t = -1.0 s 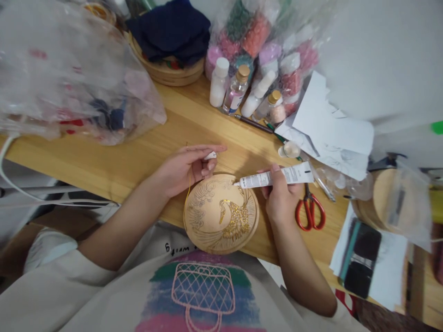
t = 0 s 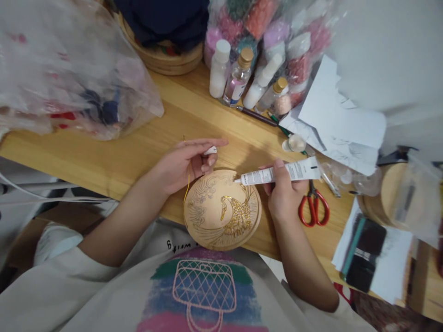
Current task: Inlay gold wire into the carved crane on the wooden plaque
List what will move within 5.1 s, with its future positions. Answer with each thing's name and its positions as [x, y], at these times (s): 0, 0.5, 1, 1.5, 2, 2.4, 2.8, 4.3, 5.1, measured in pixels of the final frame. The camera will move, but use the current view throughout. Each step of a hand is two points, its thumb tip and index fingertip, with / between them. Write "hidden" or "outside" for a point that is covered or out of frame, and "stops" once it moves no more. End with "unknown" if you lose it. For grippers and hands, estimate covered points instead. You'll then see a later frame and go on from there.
white glue tube: [280, 172] [279, 173] [280, 174] [279, 175] [280, 175] [303, 162] [303, 160] [309, 162] [317, 159]
small white glue cap: [211, 150] [211, 150] [211, 150] [211, 150] [211, 151] [217, 154] [246, 157] [240, 161] [241, 152]
left hand: [212, 147]/[228, 143] [214, 146]/[227, 143] [213, 148]/[227, 143] [212, 148]/[227, 144] [215, 147]/[228, 143] [222, 149]/[233, 145] [251, 152]/[264, 142] [244, 152]/[256, 145] [239, 138]/[248, 132]
right hand: [277, 157]/[262, 171] [276, 157]/[262, 170] [277, 158]/[262, 171] [274, 159]/[260, 172] [279, 158]/[264, 171] [316, 151]/[286, 157] [298, 160]/[281, 156] [301, 160]/[283, 157] [320, 153]/[288, 153]

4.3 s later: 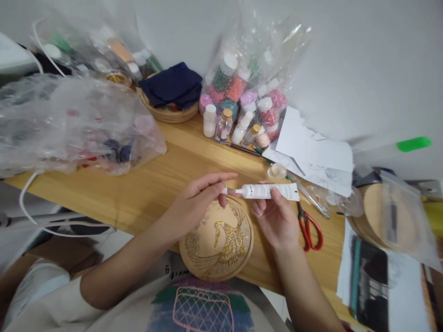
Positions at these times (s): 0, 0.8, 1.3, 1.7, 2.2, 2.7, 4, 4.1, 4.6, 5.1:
white glue tube: [269, 192] [275, 189] [246, 166] [205, 148] [196, 156] [202, 161] [198, 153] [198, 153] [211, 157] [216, 152]
small white glue cap: [224, 191] [225, 183] [202, 152] [168, 140] [152, 147] [159, 152] [169, 144] [168, 145] [177, 148] [182, 143]
black tweezers: hidden hidden hidden hidden [264, 229] [272, 229] hidden hidden hidden [272, 220]
thin gold wire strand: hidden hidden [157, 203] [129, 214] [123, 230] hidden hidden hidden hidden [165, 233]
left hand: [228, 183]/[238, 177] [223, 172]/[231, 166] [176, 158]/[190, 154] [151, 168]/[178, 165] [149, 192]/[175, 182] [179, 209]/[194, 203] [157, 231]/[171, 222] [158, 228]/[173, 218] [159, 215]/[174, 211] [186, 204]/[208, 204]
right hand: [274, 188]/[262, 184] [288, 181]/[265, 181] [255, 166]/[236, 172] [220, 153]/[209, 154] [242, 156]/[234, 161] [271, 226]/[268, 224] [211, 156]/[209, 153] [212, 156]/[207, 152] [223, 160]/[221, 152] [273, 220]/[270, 203]

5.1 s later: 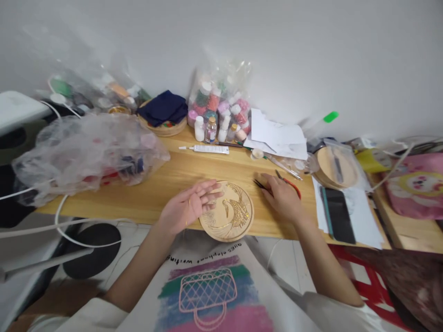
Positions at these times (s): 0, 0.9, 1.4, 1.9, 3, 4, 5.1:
black tweezers: [263, 186] [251, 200] [253, 198] [254, 202] [258, 204] [246, 195] [236, 192]
thin gold wire strand: [192, 207] [219, 218] [221, 213] [222, 211] hidden hidden hidden
left hand: [201, 184]/[216, 182] [207, 193]/[223, 193] [214, 193]/[230, 195] [217, 192]/[232, 192] [213, 191]/[228, 192] [207, 204]/[211, 188] [209, 204]/[215, 191]
right hand: [264, 189]/[259, 178] [242, 203]/[238, 190] [242, 201]/[241, 190] [241, 206]/[238, 194] [245, 206]/[242, 197] [236, 196]/[232, 192] [228, 196]/[222, 191]

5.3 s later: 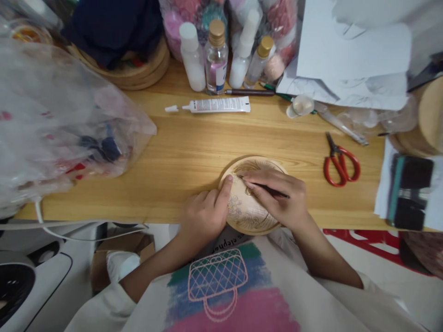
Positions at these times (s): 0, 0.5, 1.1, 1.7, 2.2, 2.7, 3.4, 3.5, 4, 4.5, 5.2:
black tweezers: [265, 187] [265, 188] [267, 188] [266, 187] [266, 188] [298, 175] [280, 168] stops
left hand: [224, 197]/[230, 178] [224, 197]/[231, 178] [223, 197]/[232, 175] [224, 196]/[233, 177] [222, 197]/[232, 176] [221, 197]/[230, 177] [220, 186]/[227, 171] [222, 185]/[228, 169] [232, 181]/[241, 168] stops
right hand: [252, 187]/[241, 182] [251, 187]/[242, 183] [253, 187]/[245, 183] [253, 187]/[243, 184] [252, 187]/[244, 184] [271, 173]/[273, 168] [264, 169]/[265, 169] stops

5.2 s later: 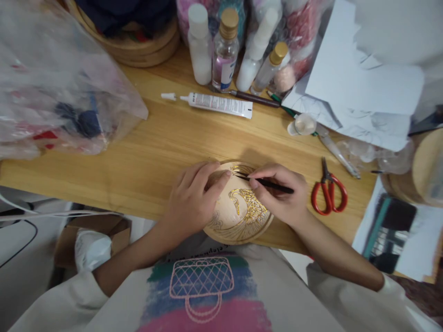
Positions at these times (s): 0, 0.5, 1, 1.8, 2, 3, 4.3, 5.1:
round wooden crane plaque: [237, 202] [237, 202] [238, 201] [237, 202] [237, 201] [238, 203] [237, 215] [255, 193]
black tweezers: [266, 183] [263, 182] [263, 181] [267, 183] [266, 183] [268, 182] [287, 167] [294, 162]
left hand: [213, 188]/[230, 175] [214, 188]/[230, 175] [215, 187]/[229, 176] [215, 187]/[231, 173] [215, 187]/[232, 173] [211, 187]/[229, 172] [220, 136]/[224, 133] [231, 158]/[241, 155]
right hand: [252, 182]/[249, 182] [249, 181]/[247, 179] [248, 180]/[247, 179] [254, 181]/[251, 181] [252, 182]/[250, 182] [255, 179]/[253, 180] [281, 161]/[267, 163] [282, 160]/[277, 151]

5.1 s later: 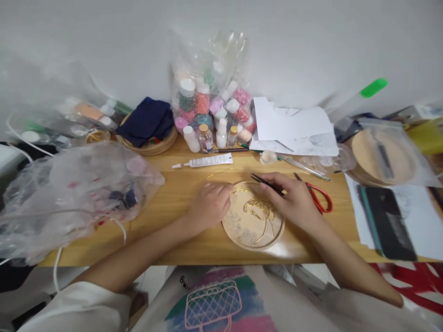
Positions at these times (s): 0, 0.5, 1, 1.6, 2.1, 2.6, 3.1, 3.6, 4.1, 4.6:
black tweezers: [269, 184] [262, 189] [253, 197] [250, 197] stops
right hand: [261, 186]/[256, 180] [257, 190]/[252, 185] [252, 197]/[247, 196] stops

